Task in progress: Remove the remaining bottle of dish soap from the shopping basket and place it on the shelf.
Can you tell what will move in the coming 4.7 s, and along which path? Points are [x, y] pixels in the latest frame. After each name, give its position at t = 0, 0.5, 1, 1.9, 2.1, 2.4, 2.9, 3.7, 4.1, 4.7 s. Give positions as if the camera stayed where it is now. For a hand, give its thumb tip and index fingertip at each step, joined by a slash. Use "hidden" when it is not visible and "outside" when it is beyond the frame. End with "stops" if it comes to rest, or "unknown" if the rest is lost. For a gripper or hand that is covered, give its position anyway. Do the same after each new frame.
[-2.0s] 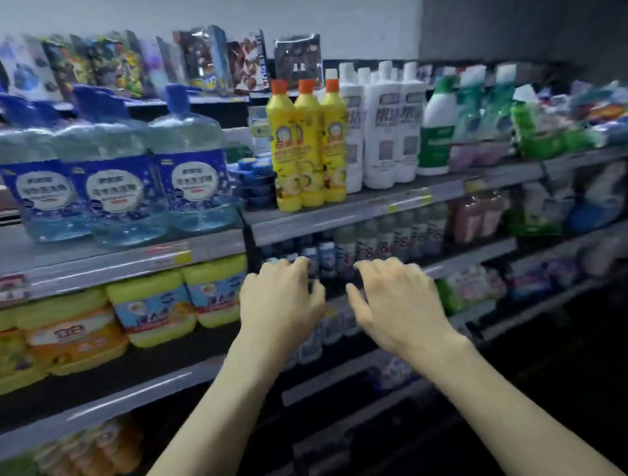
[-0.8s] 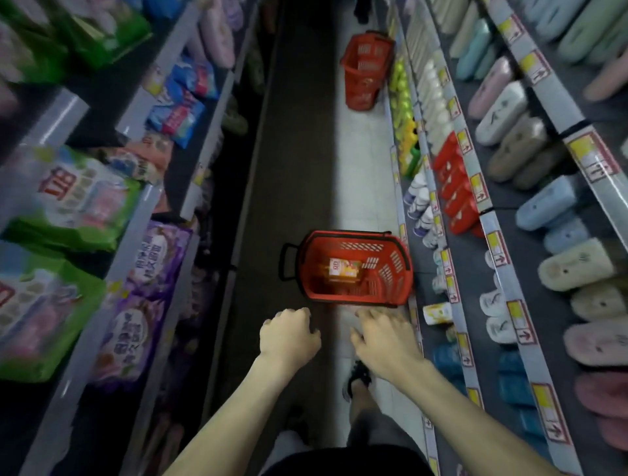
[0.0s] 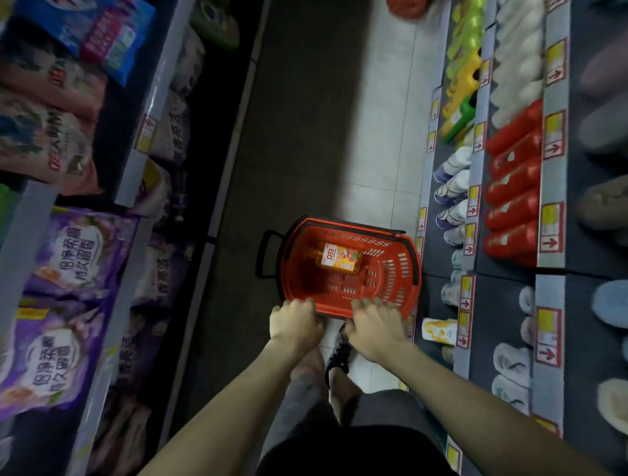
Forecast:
orange dish soap pump bottle: [339, 258] [339, 258] [339, 258] [339, 261] [343, 268] [346, 269] [340, 235] [346, 151] [317, 112] [95, 215]
left hand: [315, 318]/[309, 309] [305, 276]/[303, 273] [318, 269]/[311, 260] [334, 269]/[322, 258] [336, 273]/[318, 263] [338, 273]/[321, 258] [327, 234]/[308, 219] [311, 142]/[224, 116] [355, 93]/[303, 92] [76, 246]/outside
right hand: [350, 316]/[358, 306] [349, 274]/[356, 269] [356, 271]/[360, 270] [344, 263]/[352, 261] [348, 272]/[357, 268] [358, 273]/[370, 267] [349, 232]/[368, 227] [391, 168]/[384, 148] [381, 144]/[356, 116] [117, 247]/[74, 170]

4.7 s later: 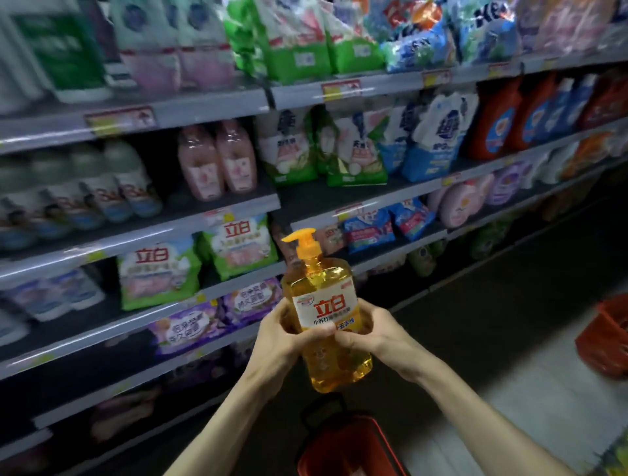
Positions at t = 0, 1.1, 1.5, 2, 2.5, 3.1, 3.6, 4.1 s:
orange dish soap pump bottle: [327, 319] outside outside hidden hidden hidden hidden hidden
left hand: [335, 331]/[317, 298] outside outside unknown
right hand: [333, 335]/[333, 304] outside outside unknown

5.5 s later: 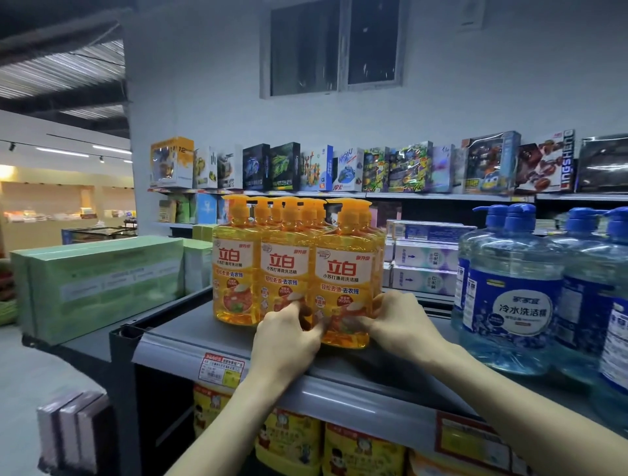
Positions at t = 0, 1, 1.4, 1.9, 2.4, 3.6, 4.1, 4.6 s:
left hand: [328, 312]/[316, 308] [352, 335]/[328, 349] [583, 440]/[521, 408] unknown
right hand: [344, 315]/[347, 307] [380, 332]/[381, 320] outside/[595, 396] unknown

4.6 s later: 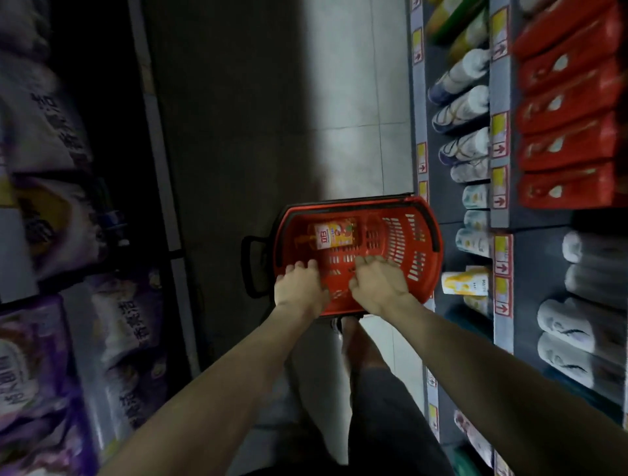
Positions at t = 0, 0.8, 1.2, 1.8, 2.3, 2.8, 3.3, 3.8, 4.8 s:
orange dish soap pump bottle: [334, 234] [334, 234] [333, 234] [339, 242] [366, 240] [418, 231] [623, 165] hidden hidden
left hand: [321, 286]/[311, 265] [326, 250]/[309, 229] [327, 238]/[327, 238] [328, 251]/[314, 240] [353, 240]/[327, 226] [379, 219]/[353, 177] unknown
right hand: [354, 274]/[360, 263] [350, 246]/[357, 229] [343, 242]/[353, 232] [347, 248]/[355, 240] [380, 242]/[398, 236] [459, 254]/[465, 222] outside/[593, 175] unknown

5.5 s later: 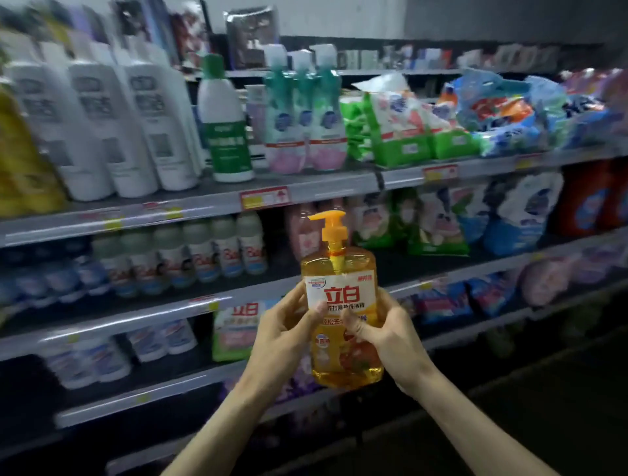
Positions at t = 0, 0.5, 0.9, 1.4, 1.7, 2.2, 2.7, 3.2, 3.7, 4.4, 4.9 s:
orange dish soap pump bottle: [342, 314] [36, 368] outside outside outside outside outside outside outside outside outside
left hand: [323, 305]/[328, 283] outside outside outside outside unknown
right hand: [340, 309]/[349, 290] outside/[35, 342] outside outside outside unknown

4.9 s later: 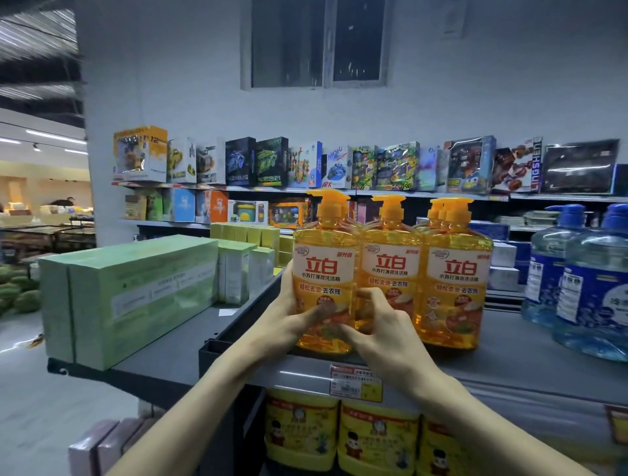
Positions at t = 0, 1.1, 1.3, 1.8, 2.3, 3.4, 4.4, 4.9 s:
orange dish soap pump bottle: [325, 285] [313, 280] [313, 280] [313, 280] [313, 280] [313, 280] hidden hidden
left hand: [337, 308]/[310, 256] [311, 345]/[307, 296] [382, 342]/[385, 292] [404, 317]/[405, 272] [398, 320]/[396, 272] outside outside outside
right hand: [333, 323]/[349, 290] [399, 326]/[402, 300] [458, 325]/[465, 314] [451, 311]/[467, 301] [454, 311]/[457, 295] outside outside outside

